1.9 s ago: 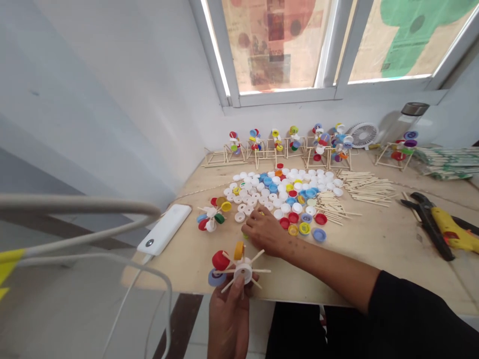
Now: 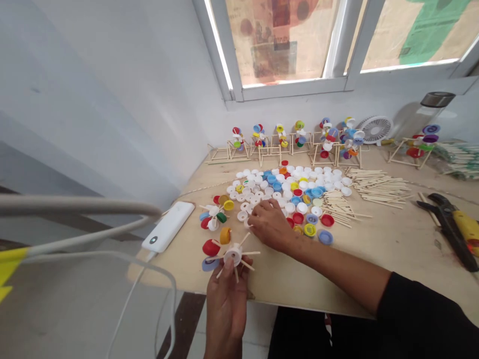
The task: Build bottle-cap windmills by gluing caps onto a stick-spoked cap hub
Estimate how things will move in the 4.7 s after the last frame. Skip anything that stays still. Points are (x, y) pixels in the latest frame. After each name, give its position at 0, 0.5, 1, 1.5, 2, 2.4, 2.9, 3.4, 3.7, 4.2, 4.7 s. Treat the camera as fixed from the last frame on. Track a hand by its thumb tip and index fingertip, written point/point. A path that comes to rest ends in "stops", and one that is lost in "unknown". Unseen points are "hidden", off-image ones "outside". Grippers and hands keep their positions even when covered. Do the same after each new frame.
stick-spoked cap windmill wheel: (233, 256) (235, 254) (233, 245) (241, 232) (242, 237) (258, 247) (268, 247) (263, 249) (262, 248) (255, 252) (249, 254)
left hand: (234, 260)/(234, 255) (235, 256)/(235, 254) (231, 245)/(232, 246) (241, 231)/(240, 230) (241, 237)/(242, 236) (256, 248)/(257, 245) (266, 246)/(266, 245) (259, 248)/(262, 246) (259, 247)/(261, 245) (253, 250)/(256, 248) (246, 253)/(249, 249)
right hand: (253, 225)/(254, 226) (264, 208)/(263, 210) (258, 226)/(257, 219) (274, 223)/(273, 223) (292, 215)/(286, 213) (338, 234)/(329, 228) (329, 214)/(324, 214) (320, 213)/(320, 217) (322, 214)/(320, 217) (313, 209)/(313, 213) (257, 206)/(256, 207)

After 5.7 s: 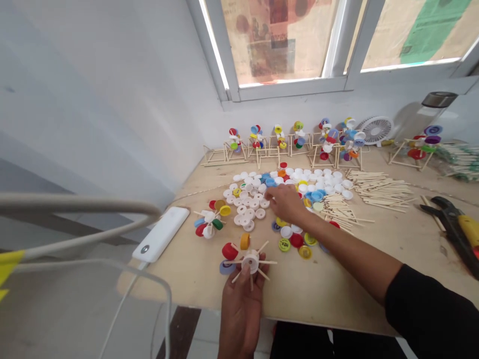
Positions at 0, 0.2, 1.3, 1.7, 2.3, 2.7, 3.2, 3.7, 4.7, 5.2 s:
yellow bottle cap: (236, 192) (236, 192) (236, 192) (236, 192) (236, 192) (236, 192) (236, 192) (236, 192) (241, 193) (313, 223)
right hand: (272, 200)/(268, 200) (284, 192)/(278, 189) (263, 203)/(262, 199) (258, 207)/(251, 202) (243, 196)/(228, 186) (234, 193)/(228, 193) (238, 204)/(234, 209) (248, 197)/(241, 200) (243, 197)/(244, 192) (314, 227)/(313, 224)

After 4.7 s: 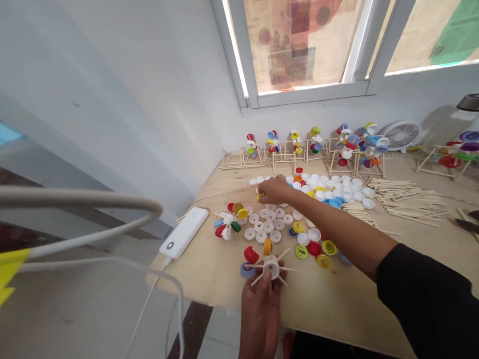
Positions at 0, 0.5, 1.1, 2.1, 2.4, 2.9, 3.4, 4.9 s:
stick-spoked cap windmill wheel: (271, 269) (273, 271) (305, 269) (319, 270) (321, 272) (320, 273) (321, 272) (319, 282)
yellow bottle cap: (260, 197) (335, 231) (379, 269) (386, 280) stops
yellow hot glue gun: outside outside outside outside outside outside hidden (372, 308)
left hand: (270, 270)/(268, 264) (271, 272)/(271, 267) (304, 267)/(300, 266) (326, 278)/(310, 266) (326, 277)/(311, 267) (328, 279)/(311, 268) (329, 282)/(312, 268) (325, 292)/(303, 269)
right hand: (261, 201)/(261, 196) (336, 236)/(334, 233) (378, 275)/(370, 262) (395, 291)/(385, 278) outside outside unknown

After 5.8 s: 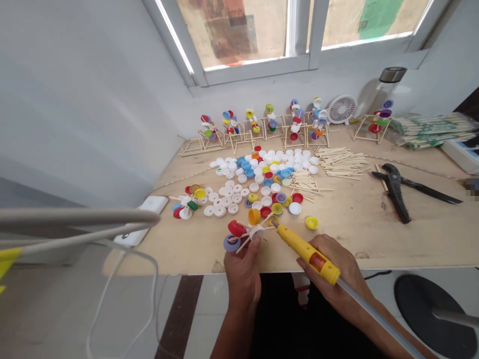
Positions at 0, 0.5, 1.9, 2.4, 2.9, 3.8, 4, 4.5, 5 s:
stick-spoked cap windmill wheel: (256, 232) (255, 235) (255, 237) (252, 238) (248, 235) (246, 233) (245, 232) (247, 231) (254, 232)
yellow hot glue gun: (310, 254) (312, 253) (315, 248) (317, 246) (317, 249) (413, 190) (414, 190) (413, 194) (413, 194)
left hand: (259, 236)/(251, 231) (259, 241)/(245, 233) (259, 244)/(244, 231) (257, 242)/(240, 229) (252, 239)/(242, 233) (249, 237)/(240, 232) (247, 236)/(239, 230) (247, 233)/(240, 228) (255, 236)/(247, 230)
right hand: (304, 257)/(310, 263) (304, 259)/(316, 270) (306, 254)/(311, 259) (308, 252)/(312, 255) (308, 254)/(320, 264) (423, 195)/(417, 188) (418, 196)/(415, 187) (379, 218)/(372, 204) (312, 227)/(312, 220)

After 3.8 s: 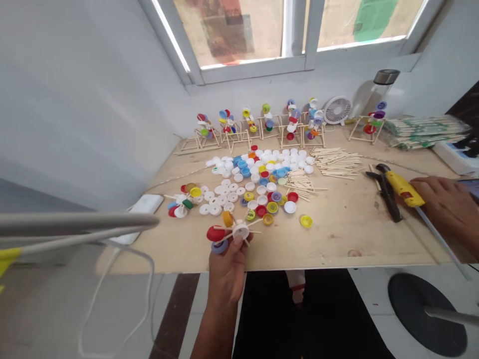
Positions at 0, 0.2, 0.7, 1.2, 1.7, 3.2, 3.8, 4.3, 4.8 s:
stick-spoked cap windmill wheel: (240, 231) (239, 230) (241, 229) (248, 230) (254, 232) (251, 238) (252, 237) (253, 236) (259, 239)
yellow bottle cap: (306, 220) (306, 220) (306, 220) (305, 221) (289, 223) (269, 231) (271, 231) (270, 230) (274, 234)
white bottle cap: (290, 207) (290, 207) (290, 207) (290, 207) (290, 207) (290, 207) (286, 207) (287, 206) (279, 219)
left hand: (242, 235)/(234, 230) (240, 234)/(233, 229) (241, 232)/(234, 226) (249, 234)/(241, 228) (253, 236)/(247, 231) (252, 244)/(246, 236) (253, 242)/(247, 236) (253, 240)/(247, 231) (260, 244)/(252, 230)
right hand: (414, 195)/(408, 188) (409, 196)/(407, 187) (371, 217)/(364, 203) (306, 226)/(307, 219) (291, 231)/(284, 217) (295, 213)/(290, 204) (288, 209)/(286, 203) (285, 209)/(284, 202) (284, 227)/(274, 210)

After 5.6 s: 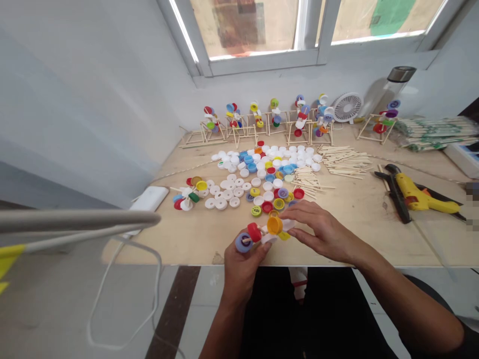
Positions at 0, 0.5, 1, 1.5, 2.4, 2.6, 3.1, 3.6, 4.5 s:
stick-spoked cap windmill wheel: (268, 236) (269, 237) (269, 236) (268, 234) (276, 237) (280, 240) (275, 247) (252, 239) (244, 237)
yellow bottle cap: (284, 234) (285, 236) (284, 237) (284, 233) (299, 229) (299, 226) (291, 230) (257, 218) (246, 216)
white bottle cap: (287, 224) (289, 226) (288, 226) (285, 219) (285, 216) (279, 221) (268, 229) (235, 225) (224, 225)
left hand: (271, 242)/(262, 229) (271, 243)/(264, 229) (270, 244)/(262, 228) (268, 239)/(261, 227) (275, 243)/(270, 229) (268, 249)/(262, 225) (273, 258)/(271, 238) (252, 243)/(246, 232) (242, 241)/(237, 232)
right hand: (289, 233)/(276, 222) (289, 234)/(277, 223) (288, 234)/(277, 224) (290, 232)/(280, 209) (282, 241)/(282, 202) (284, 244)/(283, 200) (279, 249)/(275, 203) (294, 212)/(288, 193) (269, 212)/(268, 213)

